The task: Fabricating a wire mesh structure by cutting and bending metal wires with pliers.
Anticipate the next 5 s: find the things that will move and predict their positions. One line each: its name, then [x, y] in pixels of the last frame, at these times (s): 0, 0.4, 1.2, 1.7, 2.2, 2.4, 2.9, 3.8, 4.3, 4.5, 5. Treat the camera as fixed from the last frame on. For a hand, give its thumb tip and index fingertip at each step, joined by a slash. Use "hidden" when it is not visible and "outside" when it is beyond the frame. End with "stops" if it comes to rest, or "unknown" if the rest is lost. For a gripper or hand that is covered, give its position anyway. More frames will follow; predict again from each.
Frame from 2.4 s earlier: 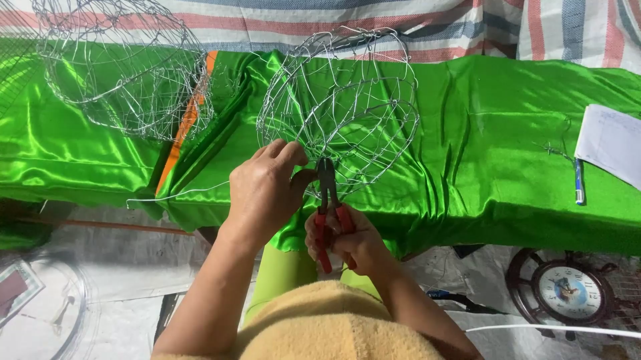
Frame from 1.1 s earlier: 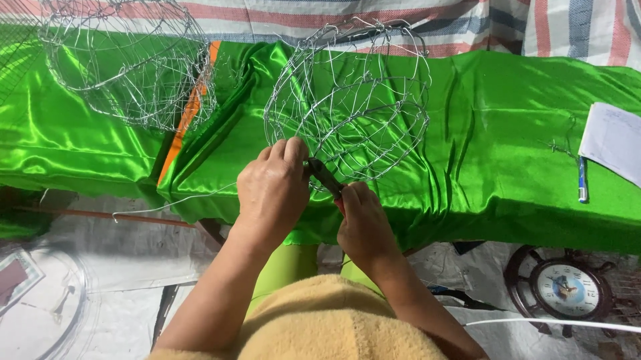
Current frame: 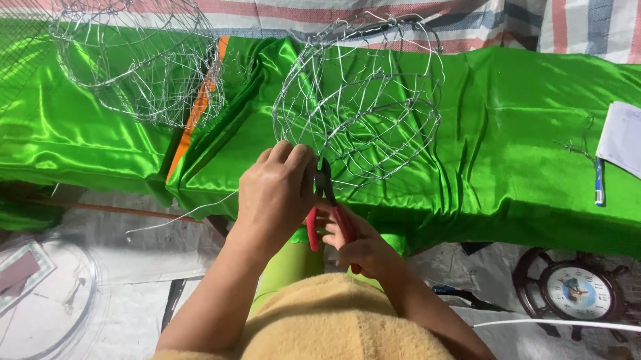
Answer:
red-handled cutting pliers: [325, 198] [322, 202] [324, 201] [324, 202] [326, 202] [325, 202] [322, 204] [321, 206] [317, 206] stops
round woven wire basket: [358, 100] [356, 101] [353, 100] [351, 100] [351, 102] [350, 100] [346, 100] [343, 100] stops
thin silver wire strand: [212, 204] [210, 205] [215, 211] [224, 219] [231, 219] [230, 219] [231, 219] [237, 222] stops
left hand: [312, 162]/[308, 165] [311, 158]/[303, 160] [302, 180]/[307, 171] [321, 209]/[308, 165] [319, 211]/[310, 165] [319, 213]/[309, 168] [318, 215]/[308, 171] [303, 171]/[301, 176] [304, 170]/[307, 174] [303, 173]/[305, 176] [302, 172]/[302, 177]
right hand: [338, 268]/[311, 202] [332, 272]/[306, 203] [334, 262]/[307, 204] [336, 259]/[311, 205] [335, 252]/[310, 208] [332, 250]/[310, 209] [329, 253]/[313, 210] [327, 255]/[309, 208] [328, 276]/[300, 208] [322, 278]/[303, 207] [318, 278]/[302, 209]

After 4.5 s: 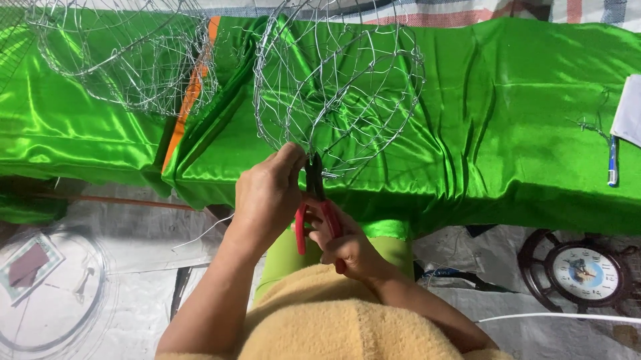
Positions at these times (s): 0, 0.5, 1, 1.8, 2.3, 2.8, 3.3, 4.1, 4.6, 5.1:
left hand: [298, 161]/[300, 164] [297, 160]/[298, 166] [289, 162]/[294, 167] [294, 169]/[299, 169] [296, 171]/[299, 171] [297, 168]/[300, 171] [298, 166]/[302, 172] [308, 169]/[307, 151] [303, 171]/[300, 144] [297, 171]/[296, 145]
right hand: [321, 268]/[300, 197] [318, 268]/[301, 198] [318, 276]/[295, 199] [315, 268]/[293, 199] [315, 264]/[299, 205] [314, 259]/[299, 202] [314, 254]/[304, 217] [324, 258]/[304, 212] [323, 247]/[306, 215] [331, 239]/[313, 217]

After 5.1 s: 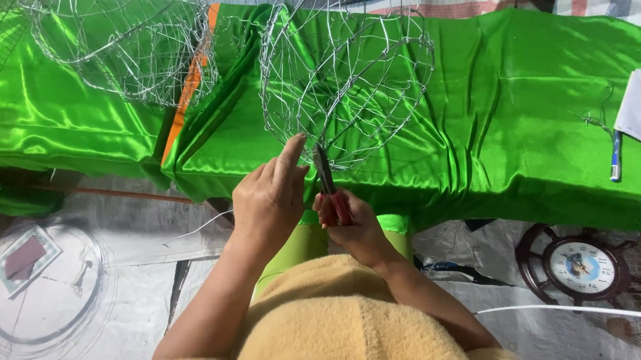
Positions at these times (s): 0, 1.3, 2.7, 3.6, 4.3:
red-handled cutting pliers: [330, 188] [323, 222] [373, 241] [576, 143] [576, 143]
round woven wire basket: [347, 76] [348, 82] [358, 81] [409, 75] [347, 77]
thin silver wire strand: [227, 212] [220, 222] [231, 150] hidden hidden
left hand: [301, 164]/[300, 137] [302, 179]/[299, 152] [299, 155]/[303, 158] [365, 145]/[371, 134] [356, 137]/[362, 134]
right hand: [334, 233]/[316, 211] [357, 241]/[337, 223] [374, 259]/[344, 222] [444, 135]/[452, 115] [408, 125]/[409, 108]

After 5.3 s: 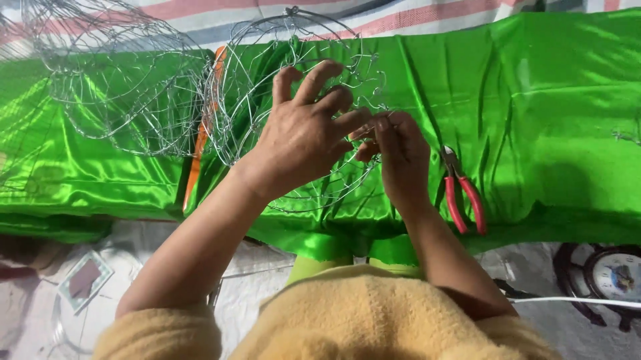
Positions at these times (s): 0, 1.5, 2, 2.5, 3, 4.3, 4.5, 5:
red-handled cutting pliers: [458, 184] [449, 182] [454, 183] [468, 187] [458, 189] [416, 185] [416, 183] [416, 180]
round woven wire basket: [295, 108] [304, 112] [304, 112] [308, 114] [315, 114] [313, 108] [312, 109] [305, 110]
left hand: [348, 144]/[368, 114] [361, 135]/[360, 130] [359, 135]/[360, 130] [359, 140]/[361, 137] [363, 142]/[365, 139] [368, 141]/[371, 139] [366, 138]/[368, 139] [358, 140]/[361, 143]
right hand: [380, 125]/[372, 122] [429, 197]/[458, 190] [447, 197]/[465, 193] [473, 198]/[476, 207] [441, 219]/[426, 196] [444, 241]/[425, 217] [439, 233]/[433, 215] [427, 224]/[418, 217]

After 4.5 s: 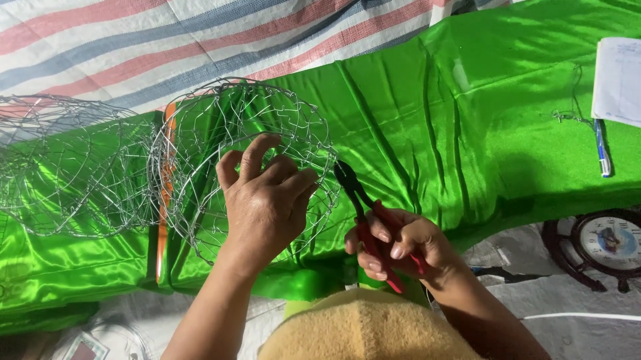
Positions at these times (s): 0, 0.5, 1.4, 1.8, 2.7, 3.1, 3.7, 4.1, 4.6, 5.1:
red-handled cutting pliers: [369, 212] [371, 205] [376, 196] [402, 183] [407, 180] stops
round woven wire basket: [245, 168] [242, 168] [234, 172] [226, 169] [224, 166] [225, 167] [222, 165] [227, 166] stops
left hand: [311, 178]/[312, 179] [305, 180]/[308, 183] [292, 173]/[296, 180] [293, 169]/[289, 168] [283, 176]/[288, 153] [293, 181]/[287, 157] [286, 183]/[281, 161] [301, 177]/[288, 161] [302, 178]/[293, 159] [304, 185]/[298, 159]
right hand: [402, 255]/[392, 238] [394, 243]/[383, 239] [376, 221]/[363, 204] [395, 198]/[409, 180] [305, 153]/[305, 156] [311, 149]/[309, 150] [314, 163]/[327, 156] [300, 189]/[294, 171] [307, 187]/[304, 164] [305, 185]/[306, 167]

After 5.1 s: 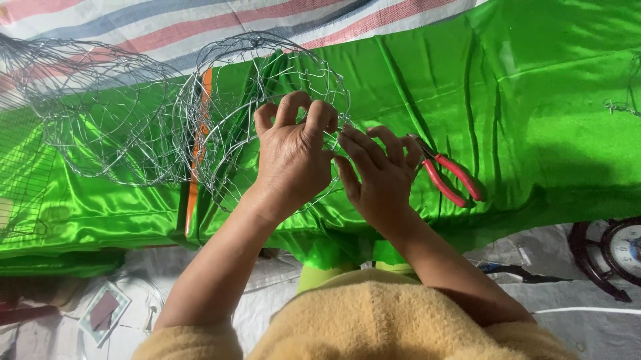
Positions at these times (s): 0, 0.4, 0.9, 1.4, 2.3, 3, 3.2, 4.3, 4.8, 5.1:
round woven wire basket: [263, 124] [265, 123] [268, 120] [269, 116] [263, 131] [266, 131] [264, 131] [263, 133] [262, 135] [259, 136]
left hand: [332, 155]/[331, 125] [333, 157]/[335, 124] [331, 154]/[337, 120] [339, 157]/[347, 121] [320, 169]/[326, 167] [322, 180]/[316, 183] [319, 180]/[315, 187] [294, 186]/[297, 175] stops
right hand: [334, 153]/[337, 135] [333, 155]/[334, 142] [331, 174]/[331, 150] [339, 160]/[339, 160] [317, 170]/[328, 168] [315, 180]/[323, 172] [315, 178]/[323, 173] [318, 169]/[316, 177] [316, 172]/[315, 176] [310, 174]/[309, 174]

